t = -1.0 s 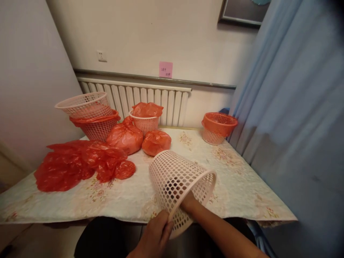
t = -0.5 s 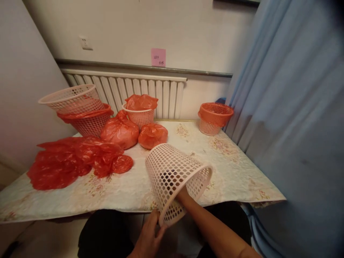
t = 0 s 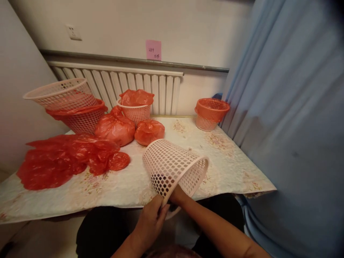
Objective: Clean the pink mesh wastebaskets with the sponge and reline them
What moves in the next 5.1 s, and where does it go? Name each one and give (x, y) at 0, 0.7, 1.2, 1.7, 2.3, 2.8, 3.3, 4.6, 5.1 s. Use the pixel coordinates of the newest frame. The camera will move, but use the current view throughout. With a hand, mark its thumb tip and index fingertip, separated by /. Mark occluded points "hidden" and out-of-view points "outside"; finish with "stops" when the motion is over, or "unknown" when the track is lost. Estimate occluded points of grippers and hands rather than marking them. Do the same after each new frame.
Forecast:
gray scouring sponge cloth with purple trim: (167, 174) (172, 174) (158, 183) (174, 176) (167, 181) (170, 176) (173, 171) (173, 176) (169, 179)
left hand: (166, 205)/(163, 212) (171, 210)/(172, 209) (166, 203)/(164, 210) (170, 193)/(169, 199) (170, 205)/(170, 206) (168, 204)/(167, 210) (172, 203)/(170, 209) (164, 206)/(165, 210) (166, 212)/(167, 212)

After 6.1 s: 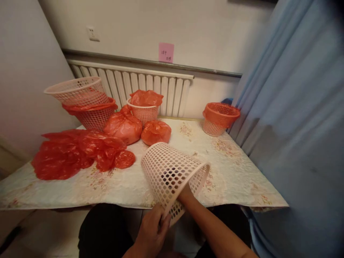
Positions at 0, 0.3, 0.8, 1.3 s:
left hand: (166, 216)/(165, 223) (165, 227)/(168, 218) (165, 222)/(166, 220) (168, 217)/(168, 219)

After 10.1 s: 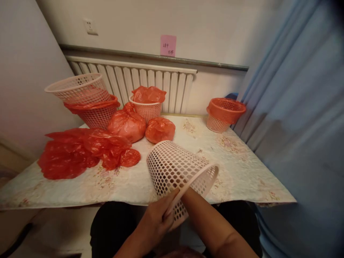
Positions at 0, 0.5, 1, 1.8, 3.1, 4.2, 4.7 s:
pink mesh wastebasket: (180, 178) (183, 179) (183, 174) (184, 175) (182, 173) (186, 167) (185, 167)
gray scouring sponge cloth with purple trim: hidden hidden (177, 189) (180, 188) (178, 197) (190, 183) (184, 190)
left hand: (169, 212)/(179, 190) (167, 206)/(173, 186) (172, 203)/(176, 185) (173, 208)/(175, 191) (175, 216)/(177, 208) (181, 213)/(181, 211) (181, 211)/(181, 208)

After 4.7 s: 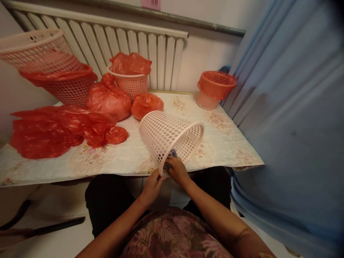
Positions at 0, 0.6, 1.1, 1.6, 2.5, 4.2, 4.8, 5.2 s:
pink mesh wastebasket: (170, 140) (172, 141) (170, 142) (170, 144) (166, 146) (168, 145) (169, 143) (167, 139)
gray scouring sponge cloth with purple trim: (169, 161) (177, 152) (168, 165) (175, 154) (160, 164) hidden (210, 145) (167, 150)
left hand: (165, 176)/(166, 174) (164, 174)/(165, 174) (164, 175)/(164, 175) (162, 174)/(160, 179) (164, 180)/(164, 182) (162, 181)/(163, 177) (166, 173)/(164, 176) (164, 173)/(166, 173)
right hand: (172, 168)/(164, 161) (181, 157)/(175, 156) (171, 166)/(162, 159) (175, 159)/(173, 160) (162, 169)/(153, 166) unknown

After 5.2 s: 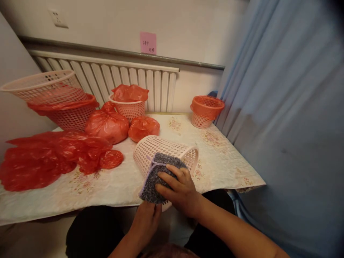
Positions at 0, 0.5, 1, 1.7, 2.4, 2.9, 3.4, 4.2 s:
pink mesh wastebasket: (163, 163) (159, 170) (162, 170) (156, 179) (141, 174) (141, 175) (142, 183) (146, 173)
gray scouring sponge cloth with purple trim: (161, 177) (173, 158) (189, 149) (186, 152) (151, 169) (176, 155) (181, 164) (173, 155)
left hand: (159, 203)/(162, 203) (157, 207)/(158, 208) (157, 209)/(158, 210) (143, 217)/(141, 217) (138, 195)/(144, 185) (135, 204)/(139, 197) (122, 216)/(122, 213) (145, 193)/(154, 179)
right hand: (163, 189)/(158, 188) (179, 162)/(174, 158) (188, 154)/(189, 146) (184, 157)/(185, 154) (157, 169)/(152, 167) (174, 160)/(177, 153) (178, 167)/(180, 162) (174, 159)/(172, 152)

